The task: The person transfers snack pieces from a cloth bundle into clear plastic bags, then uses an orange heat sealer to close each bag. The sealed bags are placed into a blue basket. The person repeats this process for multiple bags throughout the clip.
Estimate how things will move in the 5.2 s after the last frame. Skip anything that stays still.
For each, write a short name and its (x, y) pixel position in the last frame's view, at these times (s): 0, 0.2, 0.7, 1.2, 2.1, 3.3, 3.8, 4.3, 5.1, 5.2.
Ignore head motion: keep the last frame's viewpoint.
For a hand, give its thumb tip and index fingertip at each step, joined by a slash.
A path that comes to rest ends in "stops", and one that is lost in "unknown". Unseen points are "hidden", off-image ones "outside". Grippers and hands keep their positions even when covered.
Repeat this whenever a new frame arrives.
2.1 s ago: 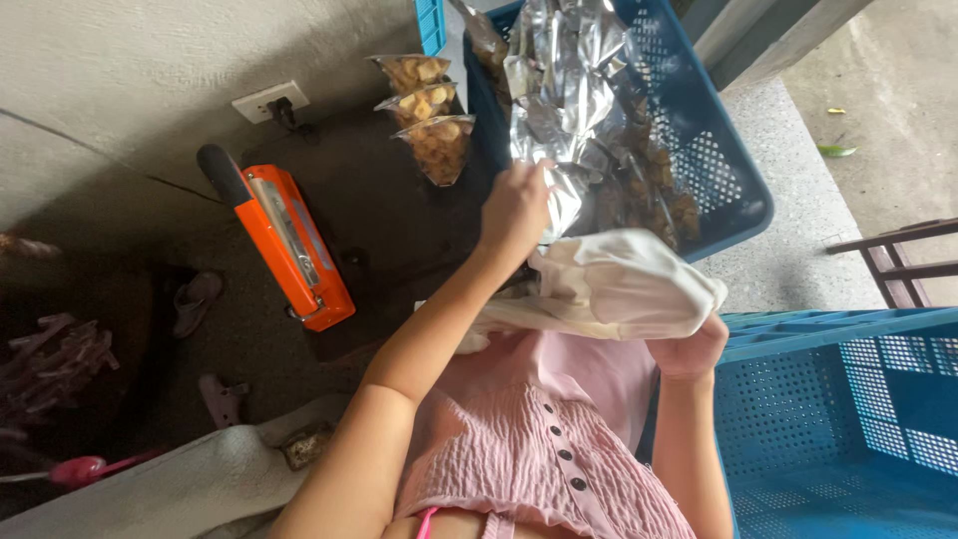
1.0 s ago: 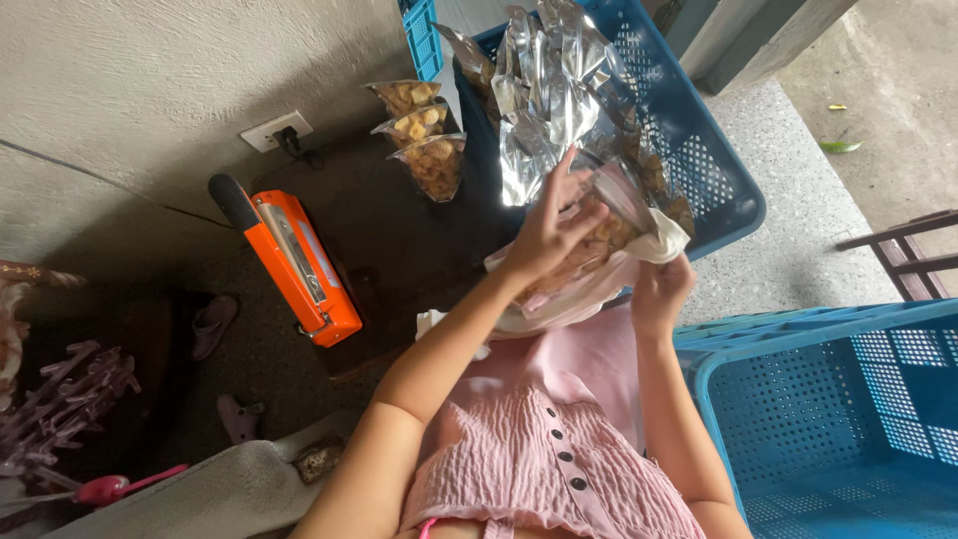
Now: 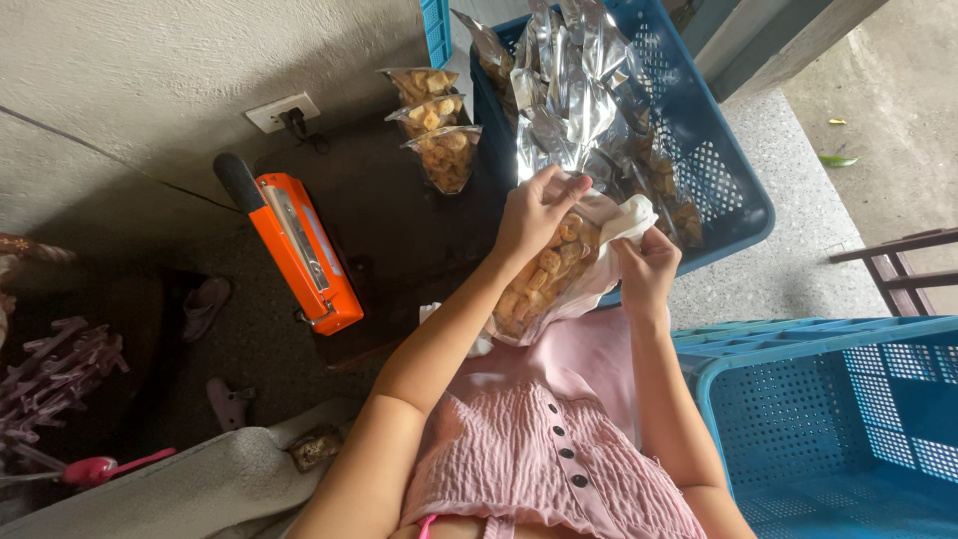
white cloth: (602, 269) (602, 270) (626, 245) (567, 276) (577, 263) (562, 279) (562, 293) (576, 278) (575, 295) (578, 298)
clear foil-backed snack bag: (546, 269) (545, 273) (544, 286) (515, 297) (532, 292) (516, 286) (526, 251) (517, 288) (511, 294) (511, 294)
left hand: (588, 188)/(576, 187) (591, 191)/(576, 188) (562, 203)/(557, 196) (576, 223)/(562, 210) (569, 238)/(568, 201) (578, 207)/(592, 193) (549, 174)/(552, 173) (564, 220)/(582, 235) (560, 223)/(579, 238) (554, 221)/(573, 238)
right hand: (614, 235)/(616, 223) (616, 236)/(617, 223) (625, 241)/(618, 233) (586, 245)/(590, 229) (588, 230)/(584, 207) (578, 227)/(581, 202) (602, 273)/(603, 248) (581, 278)/(577, 241) (573, 288)/(576, 255) (579, 295)/(580, 269)

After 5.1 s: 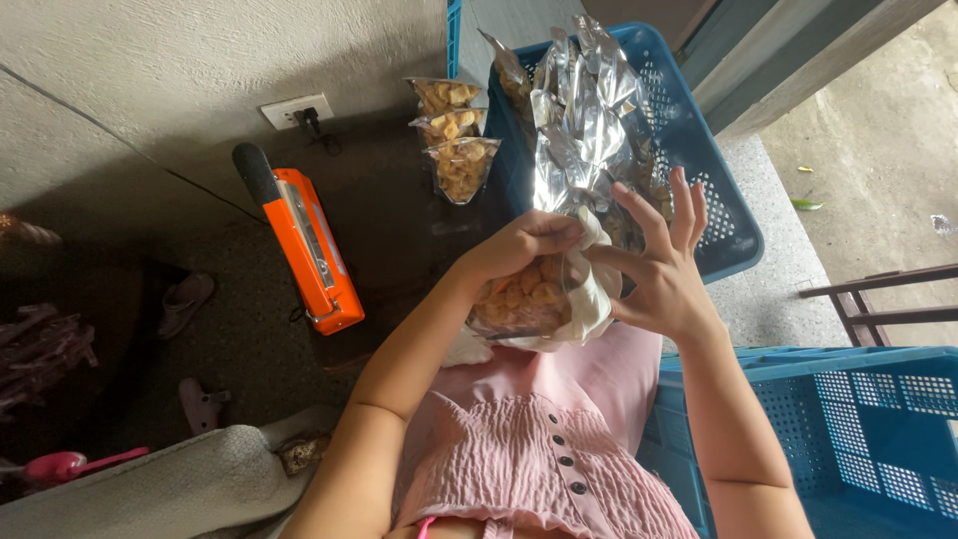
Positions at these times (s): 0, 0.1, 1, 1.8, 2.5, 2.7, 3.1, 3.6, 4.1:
white cloth: (587, 299) (590, 303) (617, 301) (591, 307) (584, 309) (580, 312) (576, 318) (566, 322) (571, 315)
clear foil-backed snack bag: (524, 296) (524, 296) (558, 275) (595, 260) (591, 271) (594, 274) (593, 287) (588, 279) (605, 261)
left hand: (577, 231)/(592, 247) (572, 228)/(586, 247) (584, 215)/(587, 231) (634, 242)/(639, 204) (611, 228)/(618, 228) (608, 233)/(613, 233) (632, 251)/(625, 242) (610, 237)/(617, 221) (620, 210)/(618, 212)
right hand: (586, 293)/(591, 262) (591, 300)/(593, 276) (645, 294)/(638, 263) (670, 246)/(674, 228) (656, 268)/(651, 229) (666, 271)/(658, 238) (660, 271)/(650, 236) (659, 272)/(652, 235) (678, 267)/(676, 230)

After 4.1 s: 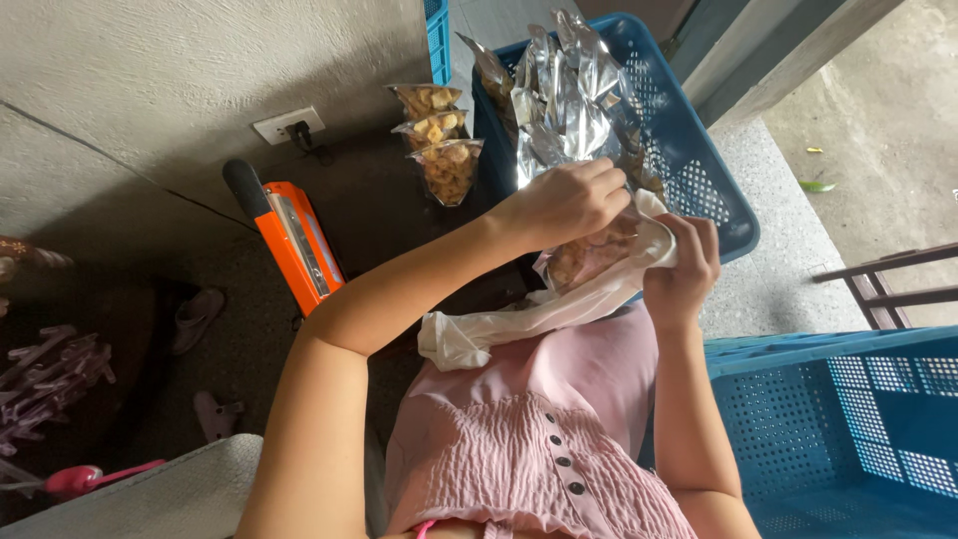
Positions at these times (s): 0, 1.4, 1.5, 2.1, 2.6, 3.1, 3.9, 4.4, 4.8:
white cloth: (561, 308) (566, 303) (570, 303) (603, 309) (549, 320) (566, 321) (568, 324) (546, 311) (522, 298)
clear foil-backed snack bag: (591, 252) (582, 241) (585, 241) (606, 263) (607, 285) (612, 297) (562, 282) (487, 279) (342, 186)
left hand: (603, 199)/(601, 201) (582, 209)/(579, 194) (583, 204)/(574, 191) (598, 224)/(598, 216) (626, 257)/(635, 244) (649, 271)/(658, 259) (586, 250)/(581, 238) (491, 235)/(488, 220) (305, 171)/(304, 169)
right hand: (666, 253)/(660, 215) (645, 237)/(639, 202) (650, 235)/(645, 201) (771, 256)/(742, 212) (639, 294)/(643, 247) (646, 280)/(664, 258) (643, 291)/(641, 262) (584, 260)/(569, 230) (485, 232)/(461, 210)

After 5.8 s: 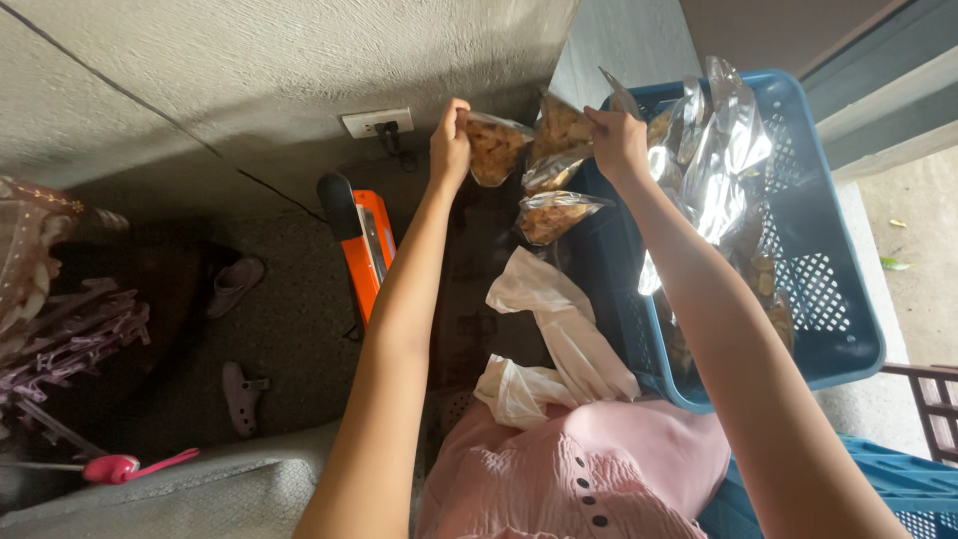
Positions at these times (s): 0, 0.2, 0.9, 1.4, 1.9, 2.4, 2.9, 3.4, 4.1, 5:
white cloth: (566, 337) (566, 337) (566, 337) (566, 337) (566, 337) (566, 337) (566, 337) (566, 337) (566, 337) (682, 333)
clear foil-backed snack bag: (552, 171) (552, 171) (564, 181) (432, 175) (420, 162) (404, 157) (433, 168) stops
clear foil-backed snack bag: (555, 216) (555, 216) (539, 241) (493, 195) (458, 162) (453, 156) (478, 167) stops
clear foil-backed snack bag: (654, 269) (654, 269) (654, 269) (654, 269) (654, 269) (654, 269) (654, 269) (695, 290) (649, 335) (580, 358)
left hand: (462, 111)/(465, 108) (479, 97)/(481, 98) (544, 176)/(556, 160) (398, 164)/(418, 147) (393, 144)/(411, 125) (412, 163)/(339, 126) (502, 222)/(468, 181) (672, 316)/(675, 274) (714, 346)/(711, 338) (622, 306)/(624, 309)
right hand: (594, 127)/(585, 111) (592, 129)/(582, 114) (544, 261)/(568, 205) (505, 167)/(509, 163) (463, 137)/(467, 123) (489, 151)/(468, 122) (674, 305)/(680, 290) (740, 334)/(746, 315) (745, 394)/(729, 373) (857, 445)/(852, 394)

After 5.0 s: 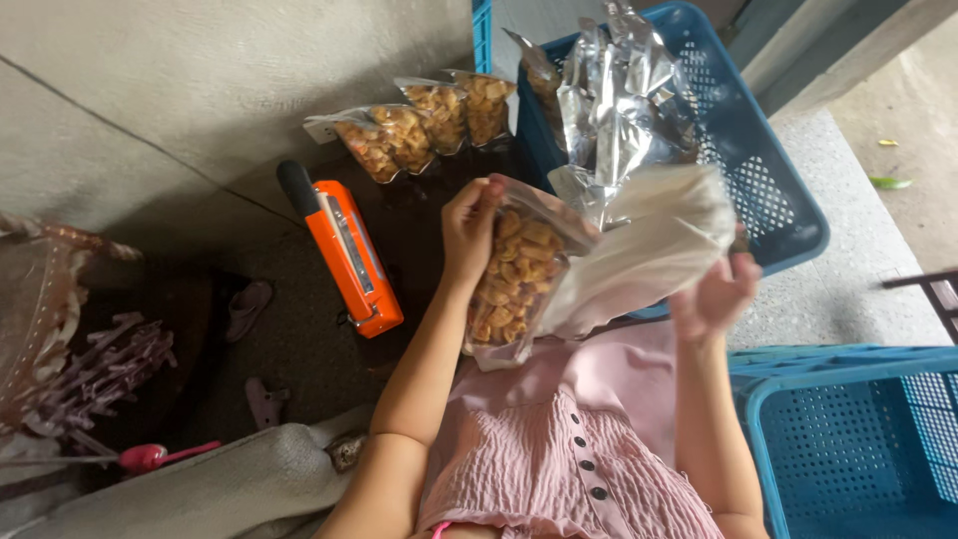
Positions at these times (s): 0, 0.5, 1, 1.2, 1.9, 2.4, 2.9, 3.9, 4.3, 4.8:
white cloth: (644, 252) (706, 284) (670, 300) (661, 299) (640, 305) (650, 274) (650, 283) (600, 279) (607, 284) (637, 278)
clear foil-backed snack bag: (519, 273) (611, 265) (634, 258) (637, 254) (631, 266) (600, 291) (607, 286) (558, 298) (562, 308) (562, 288)
left hand: (498, 188)/(508, 195) (642, 185)/(644, 193) (672, 180)/(674, 185) (686, 184)/(686, 190) (691, 209)/(684, 200) (675, 224)/(671, 205) (650, 225)/(659, 213) (603, 227)/(615, 220) (624, 225)/(627, 216) (598, 212)/(608, 213)
right hand: (739, 264)/(728, 224) (783, 235)/(808, 221) (772, 286)/(771, 263) (763, 270)/(749, 252) (713, 253)/(712, 250) (665, 271)/(696, 233) (678, 249)/(668, 236) (610, 262)/(601, 245) (613, 253)/(619, 231) (632, 311)/(662, 294)

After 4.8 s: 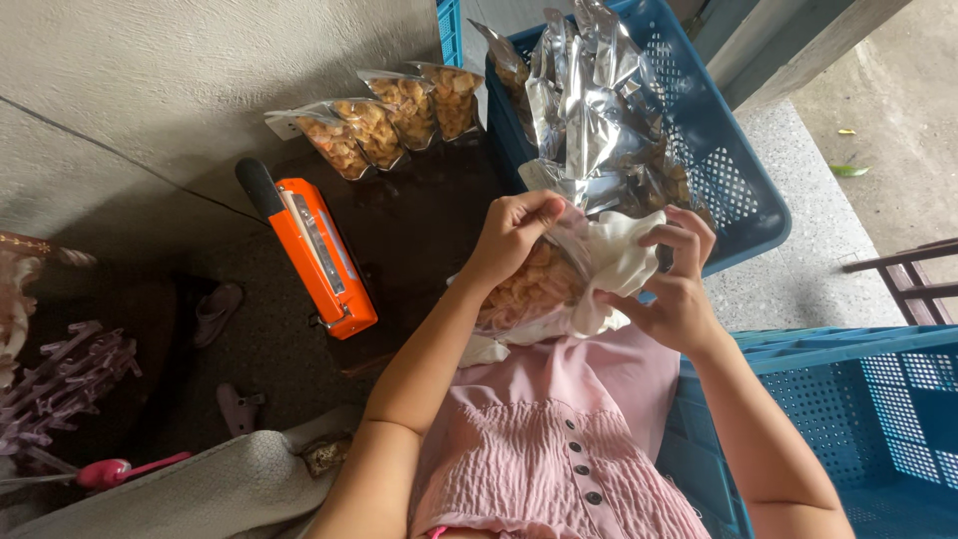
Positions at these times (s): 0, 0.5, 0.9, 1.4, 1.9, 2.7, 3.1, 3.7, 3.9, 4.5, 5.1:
white cloth: (611, 269) (602, 273) (611, 271) (597, 259) (618, 267) (646, 290) (605, 291) (598, 293) stops
clear foil-backed snack bag: (534, 281) (539, 291) (536, 278) (532, 282) (542, 267) (631, 216) (613, 228) (610, 238) (608, 241) stops
left hand: (563, 206)/(573, 206) (581, 228)/(593, 239) (566, 214)/(574, 227) (552, 201)/(569, 212) (558, 193)/(574, 202) (621, 154)/(646, 159) (630, 220)/(637, 169) (624, 187)/(637, 190) (637, 203)/(645, 193) (647, 207)/(651, 191) (654, 212)/(653, 190)
right hand: (598, 304)/(627, 287) (589, 307)/(639, 271) (609, 318)/(644, 278) (589, 308)/(610, 252) (610, 284)/(640, 261) (726, 270)/(724, 248) (674, 221)/(683, 208) (655, 212)/(670, 198) (655, 210)/(669, 195) (665, 209)/(672, 195) (658, 207)/(665, 192)

